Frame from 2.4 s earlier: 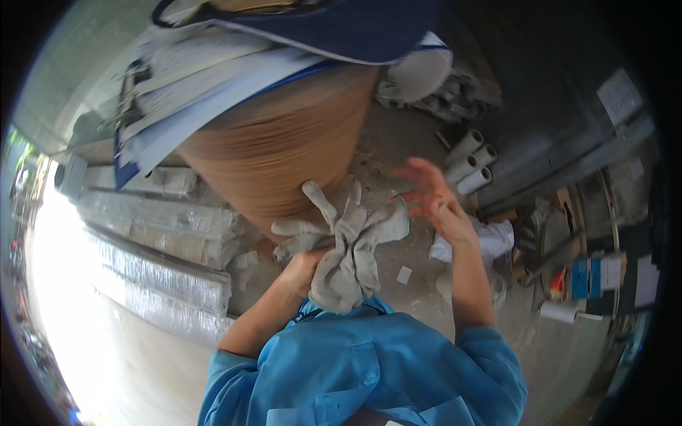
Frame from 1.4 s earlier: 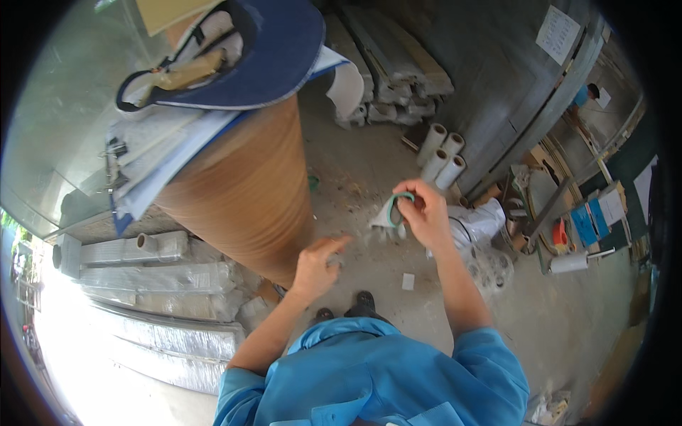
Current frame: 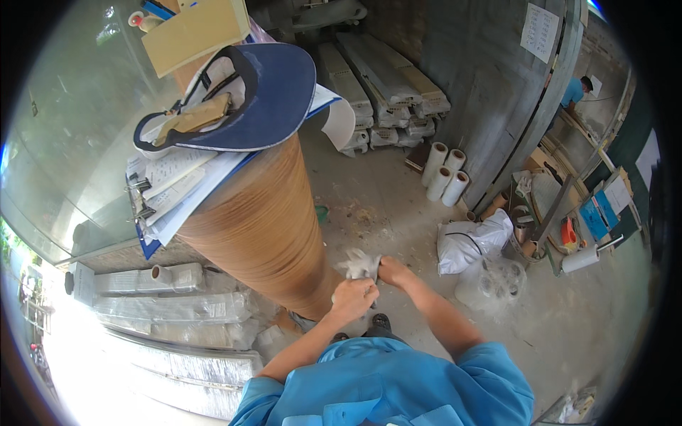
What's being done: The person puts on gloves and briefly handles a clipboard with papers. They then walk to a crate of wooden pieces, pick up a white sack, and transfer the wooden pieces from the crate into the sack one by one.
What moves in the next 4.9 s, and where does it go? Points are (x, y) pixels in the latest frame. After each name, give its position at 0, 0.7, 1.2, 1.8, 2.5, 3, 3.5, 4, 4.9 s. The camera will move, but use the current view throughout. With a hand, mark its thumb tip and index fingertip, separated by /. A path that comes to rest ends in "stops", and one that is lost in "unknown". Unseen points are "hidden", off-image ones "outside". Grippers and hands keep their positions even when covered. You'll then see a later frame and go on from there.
left hand: (372, 288)/(368, 289) (366, 261)/(361, 265) (375, 266)/(366, 273) (331, 244)/(332, 253) (389, 267)/(381, 265) (402, 277)/(397, 278) (385, 282)/(388, 275) (342, 239)/(343, 230) (380, 247)/(381, 235)
right hand: (369, 269)/(369, 264) (355, 209)/(339, 202) (364, 204)/(358, 199) (346, 254)/(333, 238) (367, 262)/(361, 247) (397, 217)/(383, 209) (393, 192)/(363, 188) (384, 252)/(373, 239) (402, 233)/(397, 238)

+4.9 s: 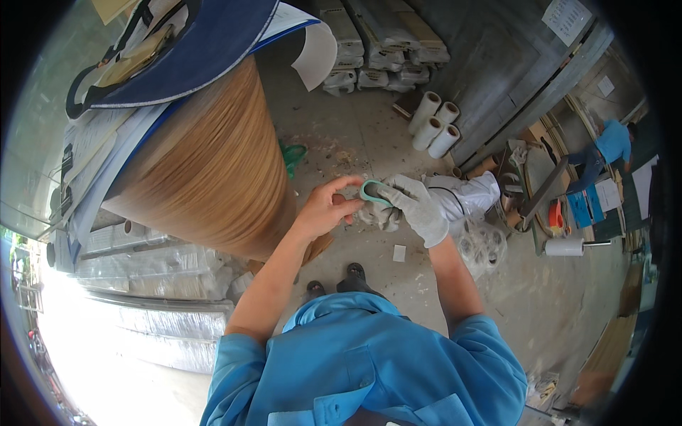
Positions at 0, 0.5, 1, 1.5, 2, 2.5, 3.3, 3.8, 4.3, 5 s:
navy baseball cap with a phone inside: (176, 48) (176, 48) (176, 48) (176, 48) (176, 48) (176, 48) (176, 48) (196, 30) (191, 22) (190, 7)
left hand: (359, 203)/(361, 190) (363, 201)/(353, 188) (357, 209)/(356, 202) (340, 209)/(343, 207) (342, 181)/(357, 177) (339, 184)/(343, 184) (324, 303)/(340, 281) (74, 138)/(76, 126) (106, 154)/(95, 131) (118, 177)/(96, 137)
right hand: (385, 192)/(379, 197) (366, 202)/(367, 194) (353, 204)/(356, 197) (347, 216)/(347, 205) (349, 219)/(353, 214) (354, 236)/(357, 235) (373, 163)/(366, 159) outside outside outside

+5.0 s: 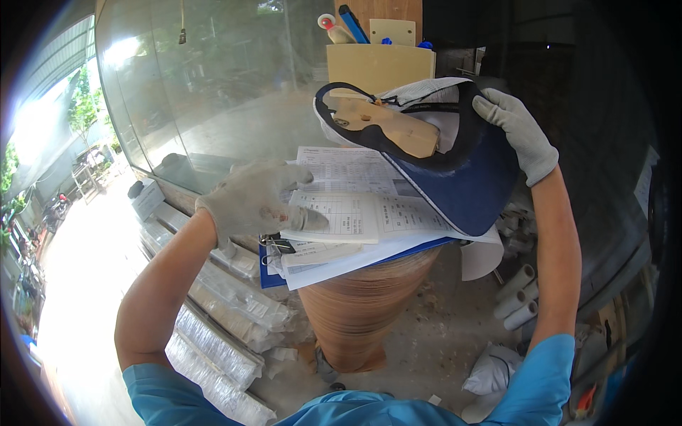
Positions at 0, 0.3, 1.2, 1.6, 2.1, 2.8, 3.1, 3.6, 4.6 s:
navy baseball cap with a phone inside: (432, 144) (436, 146) (469, 147) (482, 146) (468, 145) (419, 149) (437, 160) stops
bundle of papers with a binder clip: (368, 202) (368, 202) (380, 204) (379, 187) (331, 179) (232, 219) (285, 218) (548, 267) (534, 305)
left hand: (314, 228)/(301, 177) (309, 241)/(317, 174) (308, 203)/(298, 195) (292, 150)/(287, 146) (208, 173)/(212, 164) (88, 198)/(96, 181) (111, 200)/(114, 190) (537, 289)/(549, 276) (561, 272)/(542, 246)
right hand: (474, 100)/(466, 108) (478, 99)/(470, 106) (512, 108)/(503, 114) (527, 115)/(517, 118) (510, 110)/(502, 115) (452, 110)/(444, 118) (486, 105)/(486, 83) (602, 331)/(584, 287) (543, 321)/(535, 323)

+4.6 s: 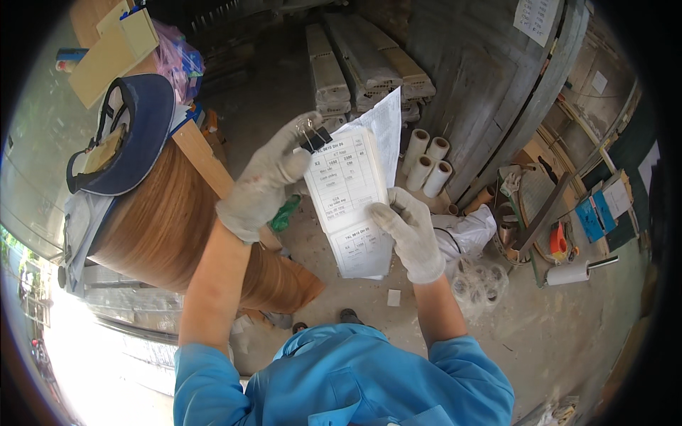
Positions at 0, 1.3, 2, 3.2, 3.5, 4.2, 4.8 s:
bundle of papers with a binder clip: (354, 192) (317, 165) (332, 153) (354, 190) (341, 192) (331, 179) (338, 200)
left hand: (305, 150)/(317, 122) (247, 81)/(253, 77) (303, 94)/(304, 80) (331, 146)/(341, 134) (322, 152)/(328, 143) (313, 155)/(322, 140) (332, 175)/(330, 162)
right hand: (374, 207)/(370, 212) (362, 249)/(352, 230) (350, 216)/(347, 196) (354, 157)/(366, 124) (352, 165)/(361, 129) (356, 177)/(348, 158) (344, 157)/(357, 119)

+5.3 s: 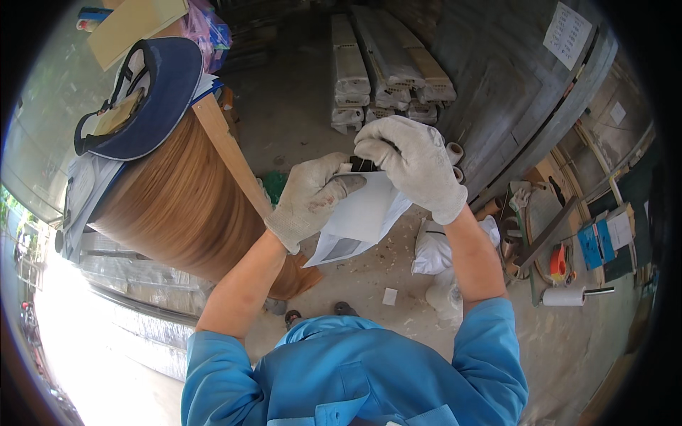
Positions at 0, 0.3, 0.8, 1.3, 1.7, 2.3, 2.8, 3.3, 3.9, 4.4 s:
navy baseball cap with a phone inside: (144, 99) (144, 99) (144, 99) (144, 99) (144, 99) (165, 45) outside outside (122, 105) (122, 105)
bundle of papers with a binder clip: (360, 211) (358, 212) (350, 212) (374, 137) (120, 89) (126, 156) (132, 139) (146, 133) (160, 139) (160, 139)
left hand: (360, 180)/(356, 173) (356, 179)/(351, 178) (351, 180)/(336, 151) (286, 105)/(256, 41) unknown
right hand: (361, 148)/(366, 137) (368, 141)/(371, 138) (363, 165)/(365, 141) (498, 141)/(470, 94) (286, 9)/(282, 6) (215, 14)/(214, 21) outside outside (182, 46)/(195, 18) (366, 264)/(380, 253)

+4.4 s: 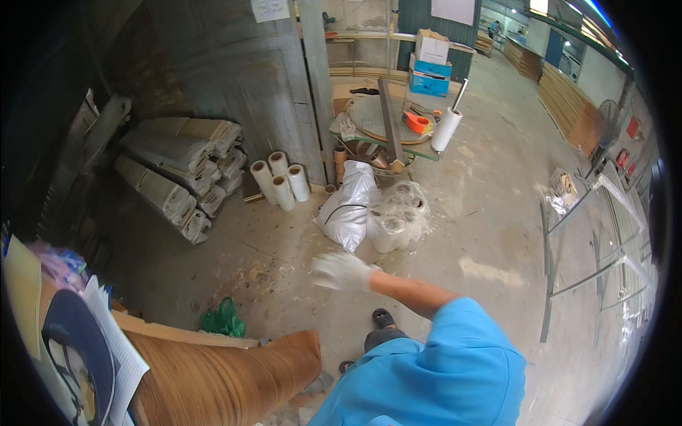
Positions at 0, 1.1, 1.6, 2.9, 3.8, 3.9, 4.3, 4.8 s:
left hand: (205, 403)/(197, 397) (421, 237)/(416, 245) (455, 179)/(452, 183) (429, 98)/(427, 102) (418, 44)/(410, 42) (420, 38)/(412, 36) (424, 42)/(420, 37) (413, 41)/(412, 42)
right hand: (315, 286)/(313, 269) (517, 230)/(518, 234) (514, 220)/(511, 224) (487, 120)/(488, 124) (443, 41)/(444, 40) (439, 40)/(442, 40) (436, 43)/(436, 42) (449, 46)/(449, 48)

